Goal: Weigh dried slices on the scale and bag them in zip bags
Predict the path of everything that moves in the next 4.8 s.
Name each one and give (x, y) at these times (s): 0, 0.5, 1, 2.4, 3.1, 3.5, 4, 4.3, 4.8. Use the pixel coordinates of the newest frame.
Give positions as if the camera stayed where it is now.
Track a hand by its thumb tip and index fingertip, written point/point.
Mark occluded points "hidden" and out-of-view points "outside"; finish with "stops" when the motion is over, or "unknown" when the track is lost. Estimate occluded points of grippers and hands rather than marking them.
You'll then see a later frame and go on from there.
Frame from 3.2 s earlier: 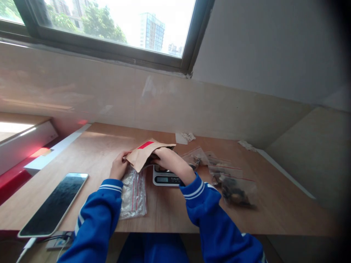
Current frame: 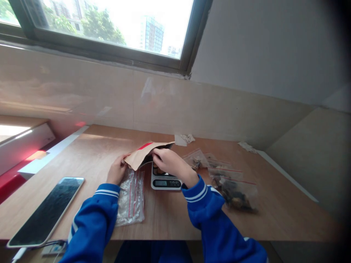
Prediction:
brown paper pouch with red label: (143, 153) (149, 161) (142, 153) (136, 139) stops
left hand: (128, 163)/(131, 156) (127, 162)/(129, 156) (127, 162)/(129, 155) (128, 160)/(127, 158) (127, 159)/(115, 148) (119, 161)/(108, 159) (122, 165)/(117, 164) unknown

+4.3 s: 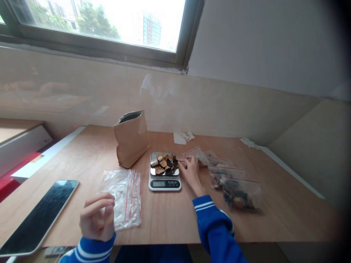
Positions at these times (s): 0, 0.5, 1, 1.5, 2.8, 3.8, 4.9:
clear zip bag with red seal: hidden hidden hidden hidden (125, 200) (136, 172) (140, 171)
pile of brown and black dried slices: (165, 164) (165, 164) (165, 164) (165, 164) (165, 164) (165, 164) (156, 164)
dark oval dried slice: hidden (190, 178) (187, 173) (183, 175) (199, 187) stops
right hand: (180, 162)/(180, 162) (195, 178)/(194, 178) (192, 175)/(189, 175) (187, 176)/(185, 175) (153, 203)/(151, 195) (168, 172)/(167, 164) (149, 163)/(145, 161)

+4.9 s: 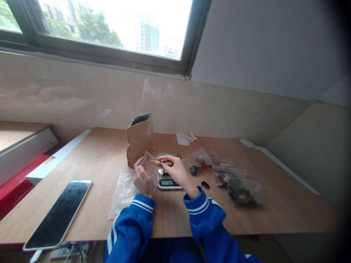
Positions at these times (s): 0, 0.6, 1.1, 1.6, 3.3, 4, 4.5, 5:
clear zip bag with red seal: (150, 170) (150, 169) (150, 170) (151, 170) (151, 171) (153, 170) (152, 171) (165, 179)
pile of brown and black dried slices: (165, 163) (164, 162) (164, 162) (165, 157) (153, 172) (153, 172) (152, 170) (165, 180)
right hand: (160, 161)/(156, 160) (161, 155)/(156, 154) (157, 166)/(160, 157) (160, 154)/(164, 156) (165, 152)/(164, 147) (173, 155)/(171, 152) (155, 160)/(150, 153) (162, 188)/(168, 173)

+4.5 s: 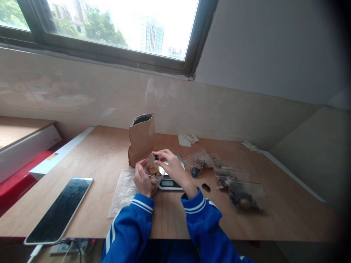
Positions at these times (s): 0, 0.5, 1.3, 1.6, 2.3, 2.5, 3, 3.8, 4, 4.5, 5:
clear zip bag with red seal: (153, 171) (166, 179) (196, 199) (191, 197) (183, 197) (183, 197) (182, 198) (181, 201) stops
pile of brown and black dried slices: (154, 170) (166, 181) (197, 208) (191, 203) (179, 201) (180, 200) (178, 200) (178, 203) stops
right hand: (156, 160)/(152, 153) (163, 189)/(169, 174) (214, 191)/(203, 179) (218, 183)/(211, 170) (208, 190)/(199, 188) (208, 190)/(200, 189) (206, 191)/(199, 190) (203, 197)/(201, 196) (199, 197)/(195, 192) (195, 197)/(191, 193) (196, 194)/(192, 192)

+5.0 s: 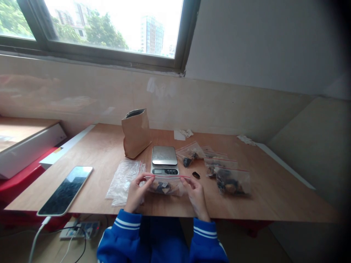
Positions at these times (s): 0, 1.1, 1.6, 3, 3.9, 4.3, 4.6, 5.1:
clear zip bag with red seal: (167, 186) (166, 186) (166, 187) (166, 188) (167, 186) (167, 187) (169, 187) (177, 181)
pile of brown and black dried slices: (165, 188) (165, 188) (165, 189) (166, 190) (166, 188) (167, 189) (168, 190) (174, 186)
left hand: (154, 179)/(154, 178) (156, 180)/(157, 178) (158, 182)/(159, 180) (166, 182)/(167, 181) (161, 177)/(164, 178) (167, 181)/(168, 180) (162, 178)/(166, 177) (145, 173)/(160, 171)
right hand: (182, 179)/(179, 177) (176, 181)/(176, 182) (176, 183)/(174, 180) (168, 181)/(167, 180) (177, 177)/(171, 181) (168, 179)/(169, 180) (184, 176)/(173, 180) (202, 168)/(185, 175)

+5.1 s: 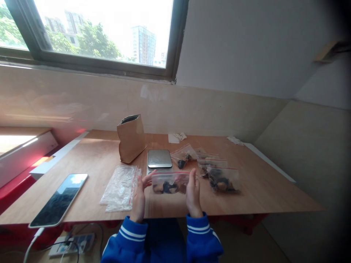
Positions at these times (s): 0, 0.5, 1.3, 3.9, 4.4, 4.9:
brown paper pouch with red label: (131, 139) (131, 139) hidden (141, 162) (137, 146) (136, 144)
clear zip bag with red seal: (172, 183) (184, 157) (186, 154) stops
pile of brown and black dried slices: (169, 188) (185, 161) (184, 158) stops
left hand: (141, 177)/(156, 174) (119, 176)/(133, 179) unknown
right hand: (194, 169)/(179, 176) (196, 142)/(201, 142) (189, 178)/(184, 176) (145, 169)/(135, 164) (164, 157)/(161, 154) (163, 160)/(162, 148)

